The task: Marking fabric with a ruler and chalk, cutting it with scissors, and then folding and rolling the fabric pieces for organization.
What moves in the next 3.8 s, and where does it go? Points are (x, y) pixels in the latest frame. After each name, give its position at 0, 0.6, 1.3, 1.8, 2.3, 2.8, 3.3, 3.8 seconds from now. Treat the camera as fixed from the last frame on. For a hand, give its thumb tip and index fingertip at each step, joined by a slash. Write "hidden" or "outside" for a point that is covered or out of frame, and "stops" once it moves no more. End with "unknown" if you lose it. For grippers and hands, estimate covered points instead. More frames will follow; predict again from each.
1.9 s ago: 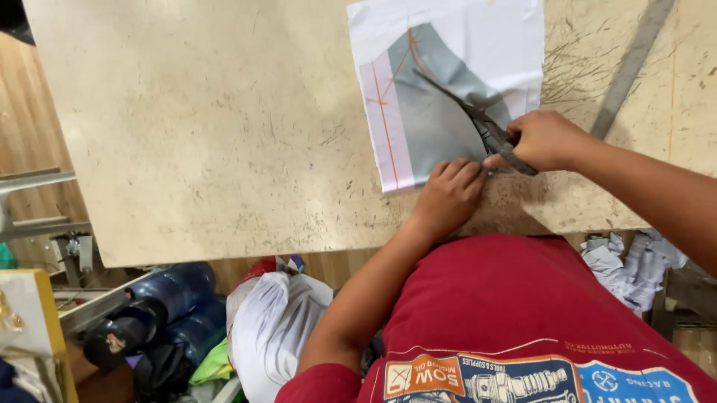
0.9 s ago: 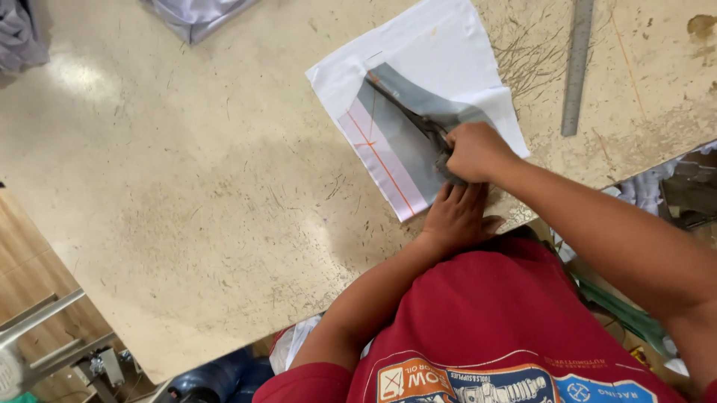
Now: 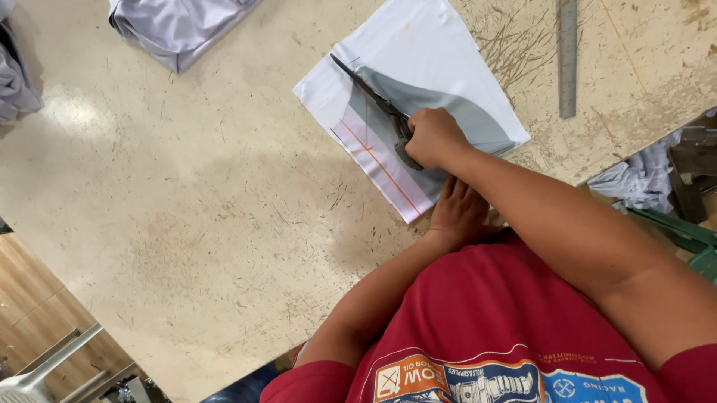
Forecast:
large black scissors: (392, 113) (382, 92) outside outside stops
gray and pink fabric piece with orange marks: (387, 143) (399, 152) (409, 149) (405, 147) (338, 183) (327, 170) (336, 184) (336, 182)
large white and gray fabric offcut: hidden hidden (442, 80) (439, 80) (444, 101) outside hidden hidden
left hand: (501, 213)/(487, 189) (500, 202)/(487, 170) (504, 209)/(498, 185) (436, 203)/(433, 200) (308, 250)/(312, 240) (370, 169)/(364, 169) (331, 247)/(322, 257) (337, 241)/(335, 249)
right hand: (420, 141)/(423, 146) (387, 129)/(411, 126) (674, 25)/outside (456, 95)/(452, 47) (467, 113)/(458, 95) outside (499, 71)/(501, 71) (367, 100)/(374, 91)

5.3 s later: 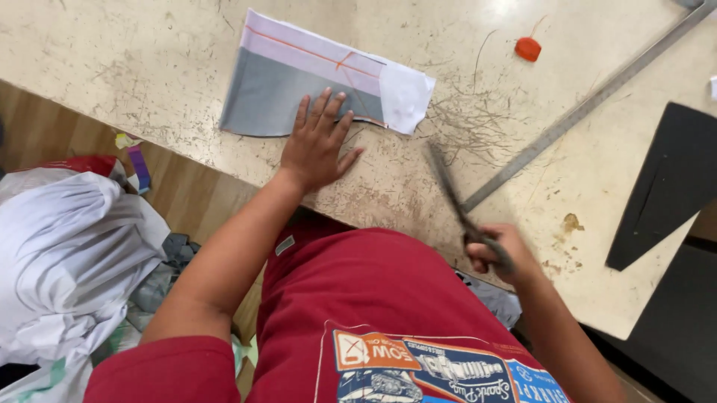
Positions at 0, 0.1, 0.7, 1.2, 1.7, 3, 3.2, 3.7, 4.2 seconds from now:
large black scissors: (464, 217) (440, 211) (402, 176) (395, 153) (390, 143) (380, 109) (377, 102) (371, 100) (370, 98)
left hand: (367, 149)/(353, 113) (367, 150)/(354, 114) (363, 130)/(364, 112) (365, 116)/(363, 120) (367, 113)/(366, 117) (365, 113)/(368, 111) (366, 116)/(368, 115) stops
right hand: (469, 247)/(475, 250) (445, 241)/(453, 244) (401, 205)/(411, 212) (392, 193)/(406, 198) (387, 189)/(403, 191) (383, 164)/(395, 164) (381, 159)/(396, 159) (383, 154)/(394, 156) (392, 142)/(391, 145)

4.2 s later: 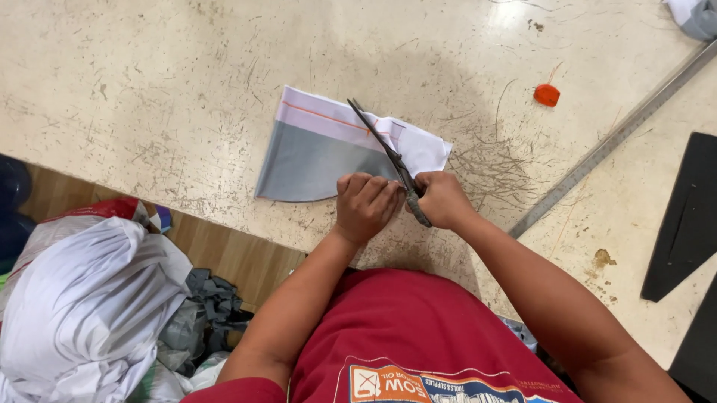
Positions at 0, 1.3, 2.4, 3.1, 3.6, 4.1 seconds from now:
large black scissors: (395, 162) (375, 160) (353, 169) (436, 179) (503, 208) (604, 222)
gray and pink fabric piece with orange marks: (334, 148) (328, 156) (321, 153) (309, 139) stops
small white fabric offcut with purple corner: hidden hidden (399, 137) (399, 137) (399, 137) (361, 188)
left hand: (399, 185)/(397, 184) (329, 119)/(323, 111) (315, 147)/(310, 147) (296, 111)/(289, 110) (317, 98)/(308, 78) (310, 97)/(328, 81)
right hand: (417, 198)/(416, 200) (365, 197)/(375, 201) (314, 186)/(325, 202) (379, 194)/(394, 199) (477, 222)/(495, 221) (357, 209)/(368, 197)

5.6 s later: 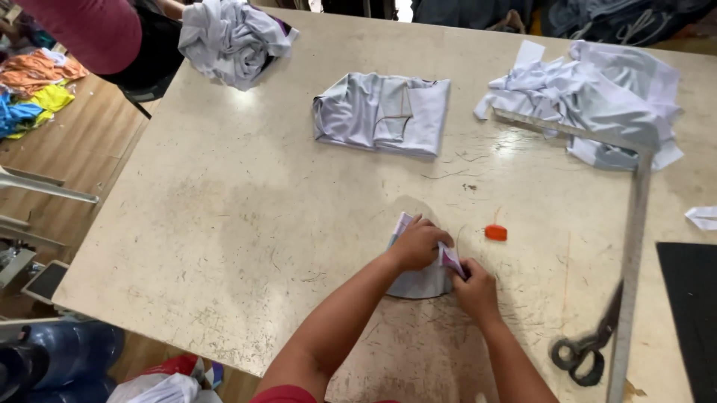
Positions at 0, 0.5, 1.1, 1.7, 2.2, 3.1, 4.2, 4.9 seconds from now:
gray and pink fabric piece with orange marks: (423, 274) (425, 253) (469, 257) (523, 299) stops
stack of folded white fabric panels: (381, 113) (380, 110) (363, 190) (362, 289) (369, 290) (380, 298) (353, 297) (348, 306)
left hand: (437, 250)/(450, 240) (420, 153)/(423, 138) (369, 254)/(372, 247) (297, 286)/(282, 274) (308, 300)/(296, 281) (334, 302)/(338, 284) (285, 301)/(278, 282) (304, 311)/(304, 304)
right hand: (451, 273)/(455, 263) (461, 260)/(463, 263) (510, 273)/(514, 285) (487, 338)/(499, 342) (432, 330)/(449, 330) (443, 318)/(465, 315) (433, 324)/(448, 318) (433, 328)/(450, 322)

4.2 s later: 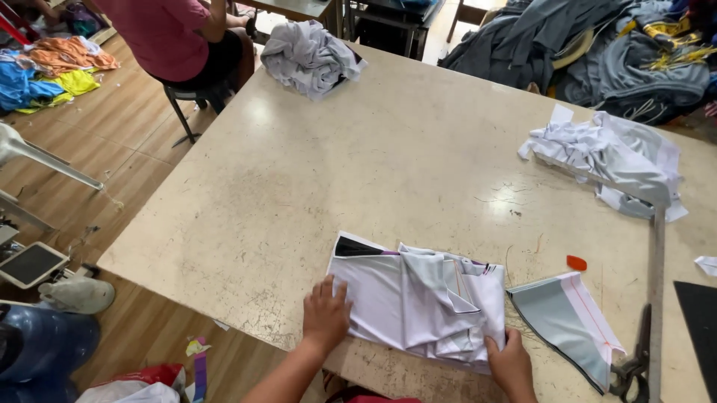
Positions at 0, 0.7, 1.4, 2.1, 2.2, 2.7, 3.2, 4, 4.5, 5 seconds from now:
gray and pink fabric piece with orange marks: (566, 322) (566, 322) (566, 322) (566, 322) (566, 322) (560, 313) (551, 314) (434, 300) (414, 296) hidden
stack of folded white fabric panels: (417, 300) (419, 305) (430, 307) (427, 300) (423, 299) (420, 298) (420, 298) (420, 298) (418, 294) (468, 301)
left hand: (347, 297)/(341, 278) (377, 303)/(374, 299) (375, 293)/(356, 295) (336, 297)/(319, 302) (319, 304)/(303, 302) (393, 308)/(378, 292) (431, 297)/(426, 275) (408, 286)/(397, 257) (364, 279)/(343, 276) (485, 341)/(474, 301)
right hand: (487, 336)/(498, 334) (488, 339)/(500, 337) (489, 342)/(498, 337) (488, 337)/(495, 334) (486, 336)/(494, 333) (596, 322)/(608, 318) (564, 332)/(561, 323) (474, 297)/(471, 271) (484, 309)/(503, 297) (493, 324)/(514, 300)

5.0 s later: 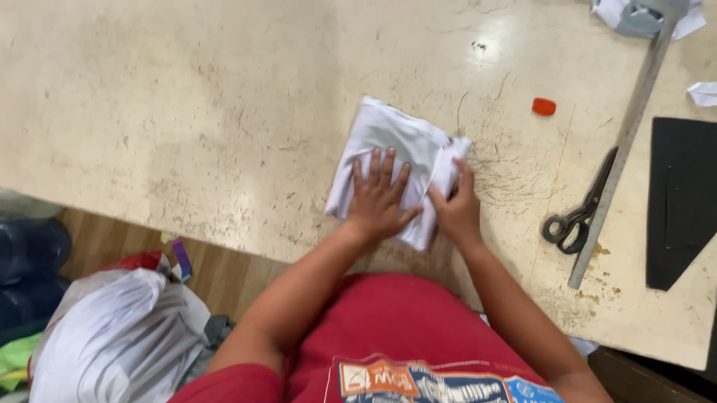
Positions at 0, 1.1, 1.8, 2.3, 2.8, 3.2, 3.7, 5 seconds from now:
stack of folded white fabric panels: (398, 168) (400, 154) (397, 165) (395, 157) (399, 156) (398, 162) (373, 149) (296, 142)
long white fabric strip: hidden hidden hidden hidden outside outside (501, 20) (334, 169)
left hand: (418, 209)/(407, 167) (396, 198)/(394, 173) (397, 192)/(397, 159) (388, 184)/(385, 143) (411, 181)/(375, 153) (417, 180)/(370, 167) (391, 171)/(357, 153) (287, 146)/(300, 146)
right hand: (426, 190)/(452, 161) (406, 198)/(410, 180) (419, 189)/(408, 162) (390, 187)/(387, 137) (438, 114)/(423, 82) outside (427, 149)/(426, 145) (422, 197)/(415, 183)

